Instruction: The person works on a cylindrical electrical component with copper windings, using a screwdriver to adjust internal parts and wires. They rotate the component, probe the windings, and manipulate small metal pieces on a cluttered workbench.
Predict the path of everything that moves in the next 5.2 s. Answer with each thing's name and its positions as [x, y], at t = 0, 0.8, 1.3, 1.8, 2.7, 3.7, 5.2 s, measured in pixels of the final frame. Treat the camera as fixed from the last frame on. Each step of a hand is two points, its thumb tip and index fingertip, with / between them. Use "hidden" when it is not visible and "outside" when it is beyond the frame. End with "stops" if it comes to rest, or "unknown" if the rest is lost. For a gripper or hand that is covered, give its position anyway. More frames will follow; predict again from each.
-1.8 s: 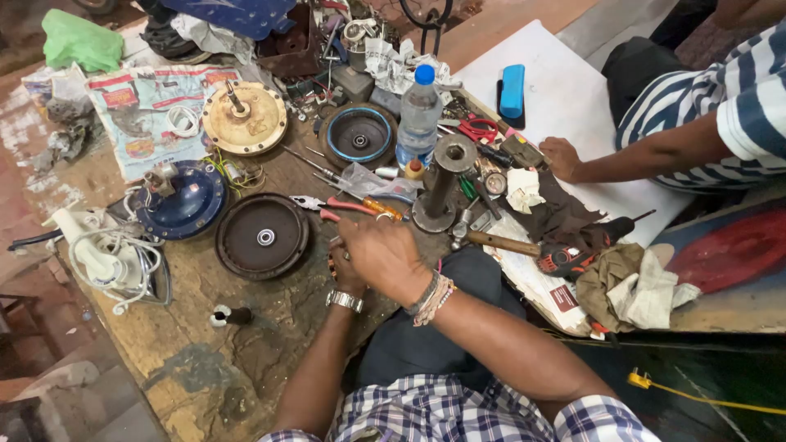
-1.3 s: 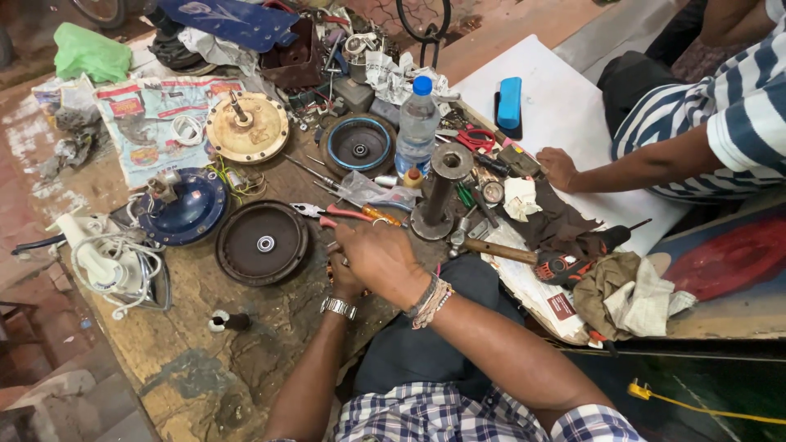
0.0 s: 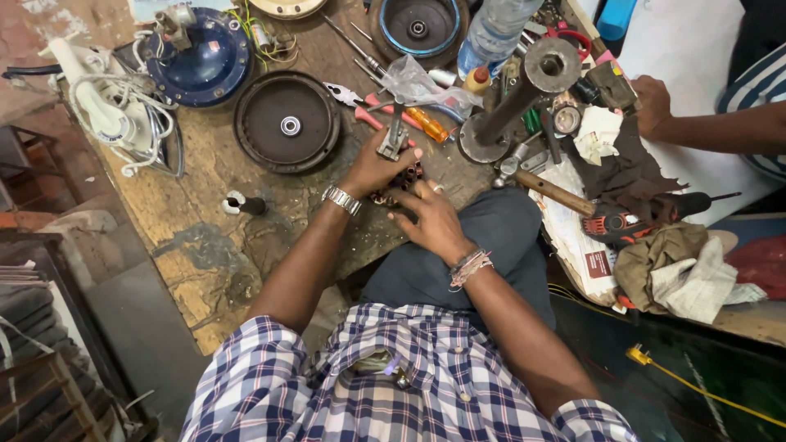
round stator with copper windings: [397, 183] [393, 175] [388, 190] [376, 191] [391, 233] [421, 228] [390, 237]
metal bearing puller: [393, 135] [390, 133] [389, 170] [375, 174] [394, 213] [437, 206] [401, 216]
left hand: [417, 154]/[407, 146] [411, 144]/[402, 139] [413, 172]/[411, 157] [407, 156]/[391, 139] [410, 234]/[421, 212] [445, 233]/[460, 204] [396, 252]/[427, 232]
right hand: [393, 218]/[392, 193] [396, 231]/[393, 218] [397, 153]/[393, 136] [382, 162]/[384, 154] [422, 224]/[416, 206] [464, 210]/[417, 190] [443, 230]/[413, 205]

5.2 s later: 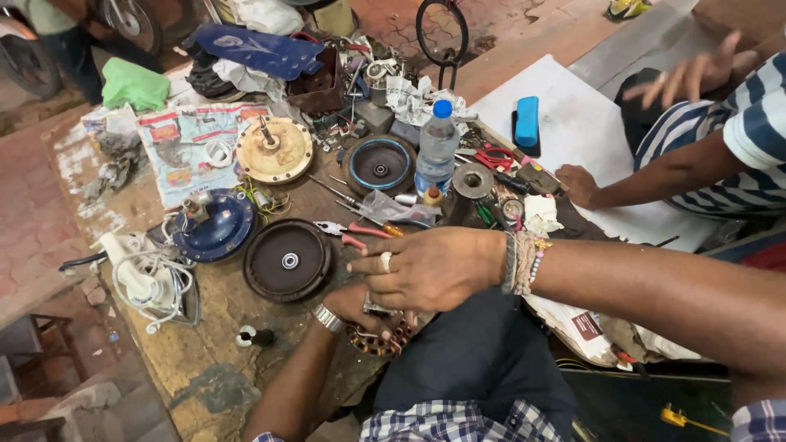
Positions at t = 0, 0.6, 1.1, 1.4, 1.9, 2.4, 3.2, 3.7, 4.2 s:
round stator with copper windings: [378, 329] [377, 287] [381, 320] [383, 321] [379, 294] [382, 309] [378, 311] [376, 339] [383, 299]
metal bearing puller: [379, 306] [379, 300] [379, 295] [378, 295] [375, 266] [376, 283] [375, 288] [376, 318] [376, 279]
left hand: [387, 342]/[411, 317] [413, 268]/[401, 253] [399, 319]/[409, 287] [400, 311]/[404, 284] [401, 265]/[390, 242] [400, 294]/[394, 263] [398, 298]/[394, 266] [385, 336]/[398, 294] [401, 278]/[389, 263]
right hand: [409, 309]/[381, 293] [387, 254]/[391, 242] [399, 285]/[367, 275] [395, 297]/[389, 280] [371, 243]/[379, 232] [398, 281]/[385, 261] [397, 284]/[366, 270] [404, 326]/[390, 304] [385, 260]/[373, 234]

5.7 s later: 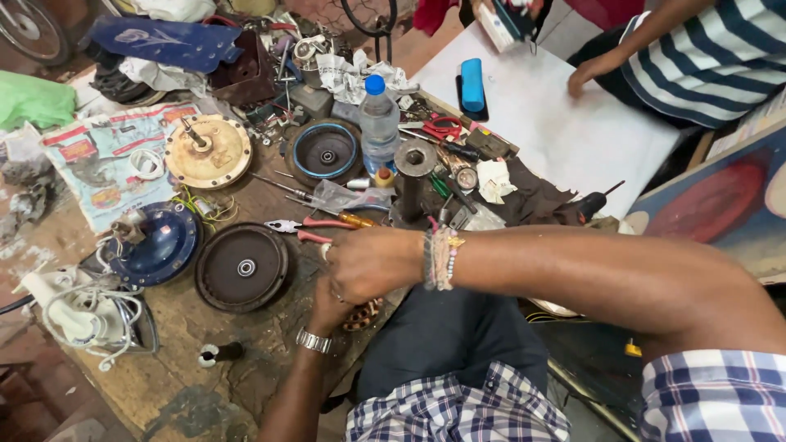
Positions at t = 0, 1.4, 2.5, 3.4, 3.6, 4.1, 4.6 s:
round stator with copper windings: [355, 306] [351, 293] [350, 306] [349, 308] [350, 309] [340, 277] [335, 287]
metal bearing puller: [338, 292] [339, 277] [335, 287] [341, 290] [343, 288] [330, 251] [337, 209]
left hand: [370, 286]/[362, 265] [361, 274]/[340, 245] [363, 288]/[346, 248] [368, 295]/[359, 257] [370, 297]/[366, 270] [357, 254]/[345, 231] [344, 226]/[343, 197]
right hand: [359, 288]/[361, 281] [349, 264]/[312, 252] [361, 291]/[351, 278] [358, 291]/[338, 279] [365, 290]/[358, 274] [319, 226]/[342, 231] [328, 178]/[345, 182]

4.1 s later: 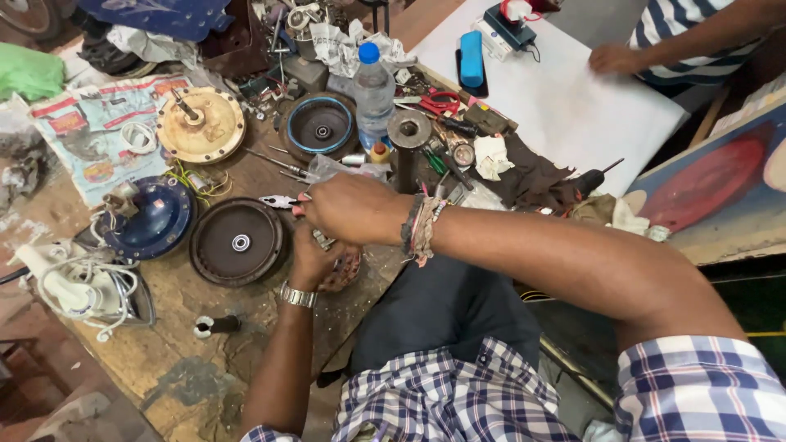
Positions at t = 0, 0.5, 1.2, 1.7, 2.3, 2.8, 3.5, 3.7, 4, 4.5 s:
round stator with copper windings: [334, 263] [329, 272] [329, 272] [328, 266] [343, 268] [341, 269] [326, 259] [324, 258] [324, 257] [312, 257]
metal bearing puller: [323, 236] [331, 191] [346, 194] [378, 209] [364, 211] stops
left hand: [351, 239]/[338, 216] [337, 210]/[336, 181] [287, 244]/[282, 232] [308, 292]/[296, 281] [327, 293]/[306, 275] [327, 279]/[317, 269] [315, 258]/[305, 253] [316, 257]/[306, 250] [308, 256]/[299, 245] [334, 277]/[316, 264]
right hand: [311, 210]/[334, 215] [319, 160]/[337, 164] [378, 176]/[373, 185] [402, 215]/[400, 209] [396, 226]/[394, 202] [394, 241]/[391, 231] [390, 250]/[389, 243] [388, 251]/[387, 243] [389, 251]/[387, 243] [385, 248]/[380, 242]

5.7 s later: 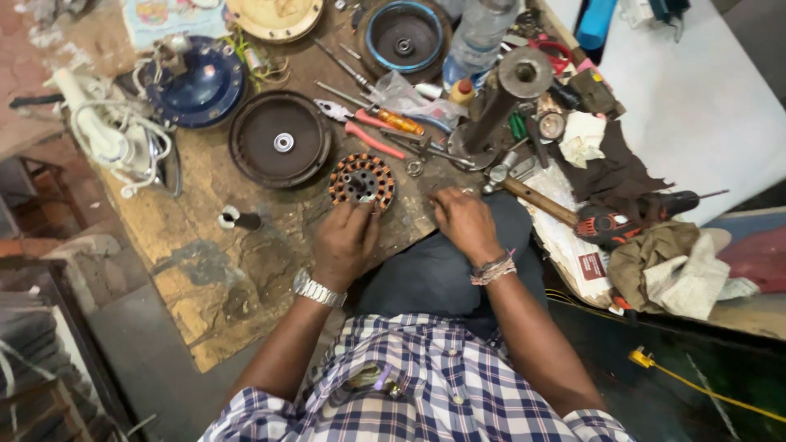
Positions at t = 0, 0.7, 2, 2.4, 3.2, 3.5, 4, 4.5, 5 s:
round stator with copper windings: [361, 184] [377, 186] [364, 183] stops
left hand: [376, 217]/[371, 207] [367, 207]/[365, 201] [385, 189]/[392, 189] [388, 200]/[393, 181] [387, 200]/[390, 201] [386, 216]/[385, 199] [381, 200]/[383, 218] [383, 217]/[384, 199] [379, 207]/[381, 203]
right hand: [435, 207]/[432, 197] [433, 211]/[430, 200] [404, 198]/[405, 190] [405, 199]/[406, 191] [401, 209]/[393, 198] [400, 205]/[397, 194] [400, 213]/[390, 201] stops

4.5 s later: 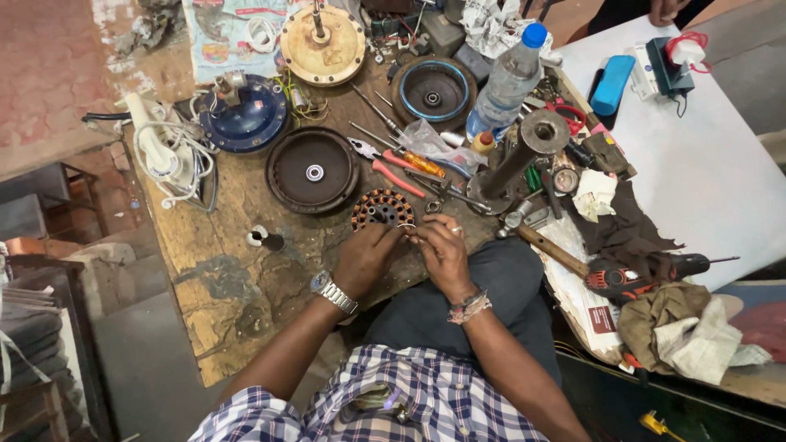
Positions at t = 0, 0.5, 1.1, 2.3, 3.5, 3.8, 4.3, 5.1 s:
left hand: [400, 246]/[403, 230] [397, 238]/[398, 235] [399, 248]/[393, 241] [484, 325]/[480, 267] [498, 290]/[476, 235] [486, 292]/[496, 240] [482, 289]/[477, 269] [460, 262]/[459, 276]
right hand: [415, 240]/[412, 230] [417, 240]/[410, 229] [409, 247]/[406, 236] [460, 232]/[457, 211] [485, 231]/[457, 206] [453, 276]/[440, 248] [440, 261]/[422, 264] [414, 266]/[412, 242]

